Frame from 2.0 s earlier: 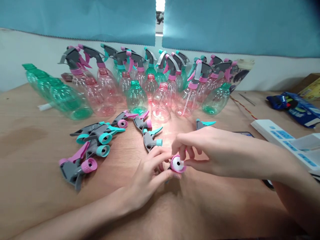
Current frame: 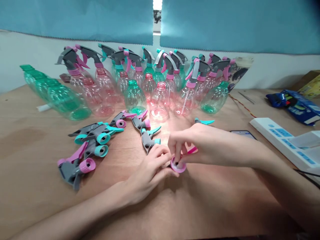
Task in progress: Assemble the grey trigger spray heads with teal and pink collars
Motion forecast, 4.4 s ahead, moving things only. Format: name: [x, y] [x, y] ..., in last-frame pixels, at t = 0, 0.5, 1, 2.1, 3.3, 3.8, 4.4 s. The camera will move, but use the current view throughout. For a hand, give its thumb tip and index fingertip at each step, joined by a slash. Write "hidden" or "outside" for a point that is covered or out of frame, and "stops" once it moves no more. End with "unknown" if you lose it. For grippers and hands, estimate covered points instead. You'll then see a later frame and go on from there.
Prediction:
grey spray head with pink collar: [177, 163] [176, 163] [195, 140] [202, 147] stops
grey spray head with pink collar: [74, 168] [74, 168] [74, 168] [63, 192] [185, 161] [182, 182] [171, 160]
left hand: [176, 167]/[180, 172] [175, 168]/[180, 174] [202, 149]/[206, 137] [81, 192]/[78, 184] [185, 168]/[184, 164] [186, 187]/[190, 172] [174, 165]/[178, 156]
right hand: [179, 164]/[180, 164] [176, 161]/[178, 170] [298, 150]/[285, 139] [143, 192]/[143, 193] [189, 143]/[188, 143] [155, 151]/[153, 147] [178, 133]/[179, 135]

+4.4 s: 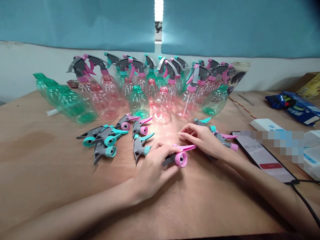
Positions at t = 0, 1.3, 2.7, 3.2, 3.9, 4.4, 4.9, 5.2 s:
grey spray head with pink collar: [176, 159] [177, 154] [178, 153] [175, 150] [172, 148] [173, 148] [178, 152] [179, 155]
small white ring gasket: [182, 159] [178, 155] [179, 154] [191, 149] [185, 161] [185, 158] [188, 151] [182, 155]
left hand: [178, 164]/[182, 156] [178, 160]/[179, 153] [177, 157]/[181, 149] [176, 154]/[180, 150] [178, 154]/[172, 147] [178, 153]/[174, 148] [180, 158]/[182, 152] [178, 161]/[183, 154]
right hand: [181, 134]/[182, 136] [176, 164]/[176, 153] [182, 154]/[177, 156] [197, 146]/[192, 147] [181, 157]/[185, 157] [184, 160]/[188, 159] [188, 147]/[188, 152] [184, 150]/[179, 152]

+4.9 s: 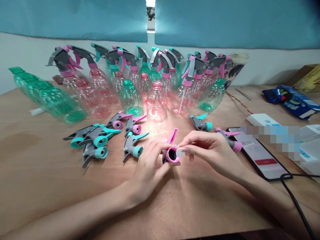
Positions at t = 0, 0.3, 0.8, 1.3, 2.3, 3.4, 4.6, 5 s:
grey spray head with pink collar: [170, 154] [172, 157] [173, 157] [172, 159] [174, 159] [172, 157] hidden [214, 135]
small white ring gasket: [181, 153] [175, 157] [176, 157] [176, 160] [177, 159] [176, 157] hidden hidden
left hand: [174, 159]/[176, 152] [172, 161]/[177, 155] [172, 162]/[178, 154] [171, 163]/[178, 157] [174, 162]/[180, 159] [172, 160]/[177, 148] unknown
right hand: [181, 149]/[181, 153] [178, 151]/[173, 153] [189, 155]/[182, 146] [185, 163]/[176, 150] [183, 161]/[176, 143] [180, 157]/[175, 148] [206, 143]/[201, 148] [187, 142]/[187, 140]

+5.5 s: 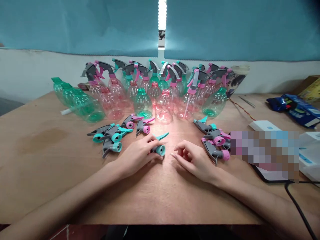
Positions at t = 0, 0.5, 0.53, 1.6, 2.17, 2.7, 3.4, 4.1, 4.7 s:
grey spray head with teal collar: [156, 149] [170, 146] [170, 147] [169, 149] [168, 148] [171, 150] [172, 153] [171, 154] [170, 149]
small white ring gasket: hidden [173, 146] [174, 146] [173, 148] [172, 147] [174, 150] [176, 154] [179, 158] [179, 149]
left hand: [161, 155]/[165, 148] [177, 154]/[173, 146] [176, 155]/[173, 147] [174, 155]/[176, 146] [173, 154]/[173, 145] [174, 156]/[176, 148] [173, 160]/[178, 152] [174, 159]/[179, 151] [174, 155]/[176, 147]
right hand: [175, 157]/[175, 154] [173, 170]/[176, 148] [173, 171]/[176, 149] [174, 166]/[172, 148] [176, 162]/[173, 146] [175, 166]/[174, 149] [175, 167]/[176, 152] [175, 165]/[176, 156] [179, 152]/[183, 152]

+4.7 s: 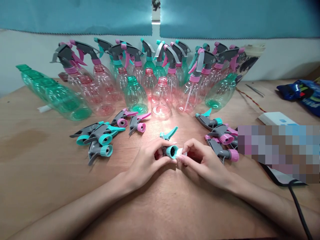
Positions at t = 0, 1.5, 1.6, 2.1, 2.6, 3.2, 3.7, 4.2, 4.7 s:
grey spray head with teal collar: [169, 151] [173, 159] [173, 158] [172, 158] [171, 157] [172, 158] [171, 157] [174, 161] [171, 157]
small white ring gasket: [179, 153] [178, 160] [178, 160] [176, 160] [176, 158] [177, 159] [176, 158] [179, 163] [177, 158]
left hand: [173, 159]/[175, 149] [179, 171]/[184, 156] [177, 169]/[184, 154] [177, 166]/[183, 154] [176, 166]/[183, 153] [178, 167]/[184, 155] [179, 167]/[182, 155] [178, 167]/[181, 159] [174, 163]/[177, 155]
right hand: [180, 157]/[184, 157] [185, 154]/[197, 161] [185, 158]/[192, 158] [185, 164]/[180, 158] [183, 163]/[179, 155] [181, 164]/[178, 159] [183, 162]/[179, 158] [183, 166]/[182, 167] [182, 166]/[178, 159]

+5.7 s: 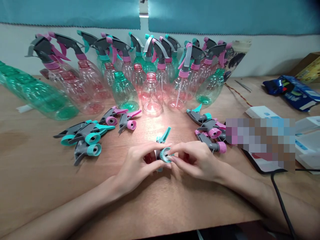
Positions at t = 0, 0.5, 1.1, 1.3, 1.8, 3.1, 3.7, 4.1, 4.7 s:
grey spray head with pink collar: [212, 145] [212, 145] [212, 145] [212, 145] [212, 145] [212, 145] [212, 145] [212, 145] [204, 142]
grey spray head with pink collar: [211, 129] [211, 129] [211, 129] [211, 129] [211, 129] [211, 129] [206, 130] [199, 133] [189, 131]
grey spray head with teal collar: [163, 154] [176, 143] [194, 142] [187, 121] [201, 119] [184, 127] [182, 123] [164, 127] [162, 127]
grey spray head with pink collar: [127, 121] [127, 121] [127, 121] [127, 121] [127, 121] [157, 149] [156, 150] [156, 150] [156, 153]
small white ring gasket: [166, 155] [174, 143] [182, 126] [184, 121] hidden hidden hidden hidden hidden
left hand: [168, 162]/[171, 149] [173, 151]/[175, 136] [185, 150]/[193, 131] [183, 130]/[190, 114] [198, 135]/[210, 124] [161, 157]/[159, 148] [160, 157]/[158, 149] [161, 159]/[158, 150] [160, 161]/[158, 152]
right hand: [173, 160]/[168, 157] [190, 173]/[195, 170] [191, 157]/[188, 152] [195, 149]/[202, 144] [198, 164]/[207, 150] [170, 161]/[169, 150] [185, 126]/[192, 115] [169, 143]/[170, 122] [205, 141]/[198, 129]

